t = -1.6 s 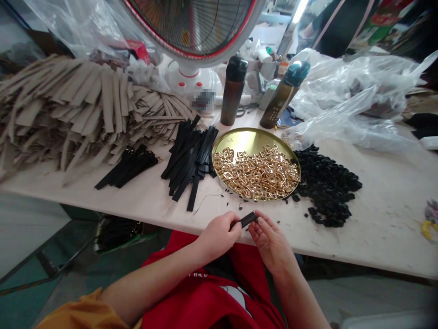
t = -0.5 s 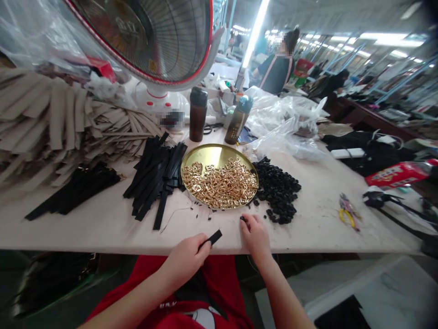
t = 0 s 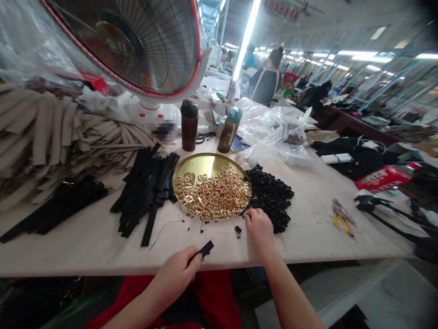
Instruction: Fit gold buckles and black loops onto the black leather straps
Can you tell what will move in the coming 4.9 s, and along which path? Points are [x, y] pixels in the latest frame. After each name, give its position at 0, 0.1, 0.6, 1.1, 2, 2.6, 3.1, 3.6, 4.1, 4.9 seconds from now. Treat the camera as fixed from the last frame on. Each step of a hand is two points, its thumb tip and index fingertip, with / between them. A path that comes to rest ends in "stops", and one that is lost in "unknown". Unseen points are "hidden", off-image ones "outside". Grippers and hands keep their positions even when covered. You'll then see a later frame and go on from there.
black leather strap: [205, 249] [206, 249] [212, 248] [208, 259] [213, 266] [210, 254] [186, 229] [185, 234] [185, 229] [193, 249]
small black loop: [246, 214] [246, 213] [224, 239] [215, 254] [216, 265] hidden hidden hidden hidden hidden
gold buckle: hidden hidden hidden hidden hidden hidden hidden [206, 205] [196, 241] [205, 245]
left hand: [202, 256]/[199, 269] [203, 255]/[198, 270] [209, 254]/[209, 267] [201, 265]/[202, 276] [211, 273]/[210, 287] [199, 261]/[205, 246] [182, 238]/[187, 240] [180, 246]/[184, 249] [188, 243]/[190, 237] [188, 255]/[189, 267]
right hand: [248, 215]/[247, 216] [248, 216]/[247, 216] [227, 242]/[229, 242] [218, 256]/[217, 246] [217, 269]/[217, 265] [206, 259]/[201, 259] [211, 206]/[211, 211] [208, 206]/[209, 212] [196, 244]/[197, 253] [208, 247]/[207, 238]

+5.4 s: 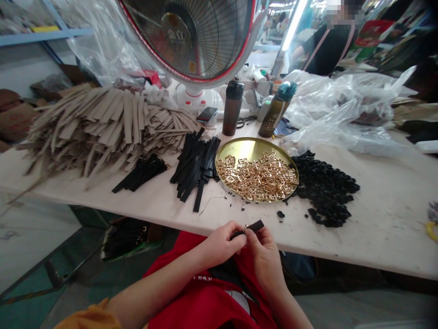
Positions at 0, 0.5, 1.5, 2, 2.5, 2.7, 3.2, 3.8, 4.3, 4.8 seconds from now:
black leather strap: [250, 228] [250, 231] [260, 231] [256, 231] [247, 224] [249, 230] [247, 231] [239, 243] [241, 248] [240, 254]
small black loop: [281, 215] [281, 215] [281, 215] [276, 214] [260, 224] [260, 225] [254, 231] [248, 247] [247, 246] [243, 254]
gold buckle: [245, 228] [242, 234] hidden hidden hidden hidden hidden hidden [259, 241] [259, 252]
left hand: [245, 237]/[246, 239] [245, 236]/[243, 244] [257, 233]/[257, 235] [255, 235]/[254, 240] [247, 229]/[250, 232] [248, 232]/[250, 237] [250, 234]/[253, 232] [242, 246]/[239, 242] [240, 256]/[240, 249] [240, 256]/[242, 252]

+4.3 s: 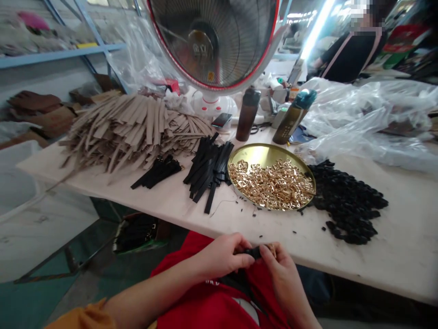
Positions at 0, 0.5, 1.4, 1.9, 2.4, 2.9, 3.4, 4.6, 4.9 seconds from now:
black leather strap: [252, 253] [250, 260] [248, 283] [245, 294] [242, 297] [243, 291] [241, 286] [243, 290] [242, 290]
small black loop: [257, 252] [252, 260] [248, 283] hidden hidden hidden hidden hidden hidden
gold buckle: [272, 249] [271, 259] [266, 283] [266, 295] [264, 300] [261, 294] stops
left hand: [252, 261]/[251, 254] [251, 261]/[253, 258] [246, 280]/[249, 276] [242, 296]/[237, 306] [236, 295]/[233, 307] [239, 296]/[236, 304] [238, 291]/[233, 292] [241, 295]/[237, 305] [241, 296]/[238, 304]
right hand: [261, 248]/[263, 252] [256, 253]/[259, 257] [252, 277]/[254, 283] [249, 290]/[252, 297] [246, 296]/[248, 302] [248, 283]/[249, 289] [247, 283]/[248, 284] stops

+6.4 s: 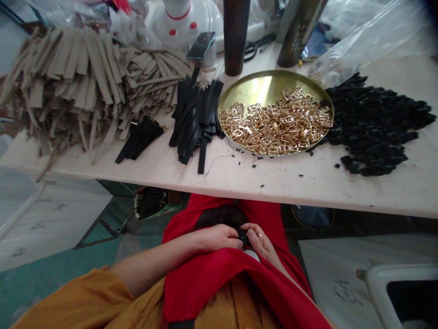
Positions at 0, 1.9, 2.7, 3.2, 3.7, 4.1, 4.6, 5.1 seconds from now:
black leather strap: [244, 239] [240, 169] stops
gold buckle: [261, 239] [270, 166] stops
black leather strap: hidden hidden [262, 155] [260, 169] [248, 174] [248, 190] [278, 173] [269, 181]
small black loop: hidden hidden hidden hidden hidden [333, 159] [299, 168] [278, 180]
right hand: [250, 230]/[243, 230] [284, 166]/[277, 165] [304, 154]/[293, 155] [284, 183]/[285, 185] unknown

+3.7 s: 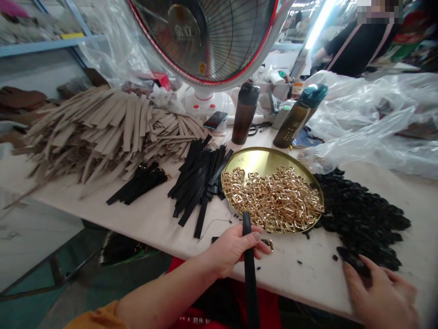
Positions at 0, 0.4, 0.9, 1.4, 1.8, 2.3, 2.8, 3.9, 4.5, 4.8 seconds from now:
black leather strap: [249, 265] [248, 291] [282, 280] [271, 279] [264, 275] [267, 293] [266, 293] [269, 279] [276, 263] [276, 260]
small black loop: hidden [333, 253] [302, 268] [280, 279] [274, 277] [270, 293] hidden [280, 276] [280, 262] [281, 256]
left hand: [263, 234]/[261, 233] [261, 256]/[265, 253] [280, 287]/[275, 295] [266, 285]/[266, 298] [262, 282]/[261, 294] [263, 296]/[262, 305] [264, 304]/[266, 313] [258, 284]/[256, 294] [278, 276]/[278, 281] [273, 266]/[273, 267]

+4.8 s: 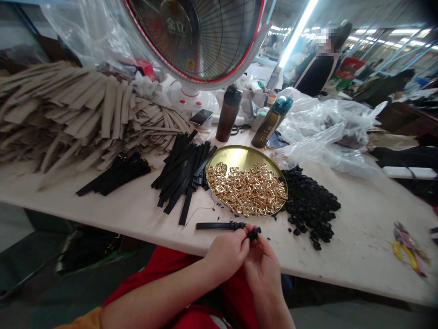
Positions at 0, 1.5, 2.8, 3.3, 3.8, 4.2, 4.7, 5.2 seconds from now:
black leather strap: [251, 235] [216, 222] [230, 238] [231, 254] [227, 268] [232, 262] [237, 254] [240, 262]
gold buckle: hidden [258, 196] [240, 241] [241, 251] [239, 261] [246, 253] [231, 260] [230, 265]
left hand: [248, 239]/[248, 242] [217, 226]/[216, 231] [240, 244]/[239, 248] [235, 257]/[238, 267] [231, 273]/[234, 276] [227, 272]/[232, 277] [234, 261]/[229, 266] [237, 271]/[227, 276]
right hand: [254, 234]/[251, 228] [256, 199]/[256, 196] [244, 244]/[244, 243] [244, 251]/[245, 247] [244, 260]/[244, 258] [250, 252]/[251, 250] [240, 254]/[238, 260] [237, 268]/[235, 266]

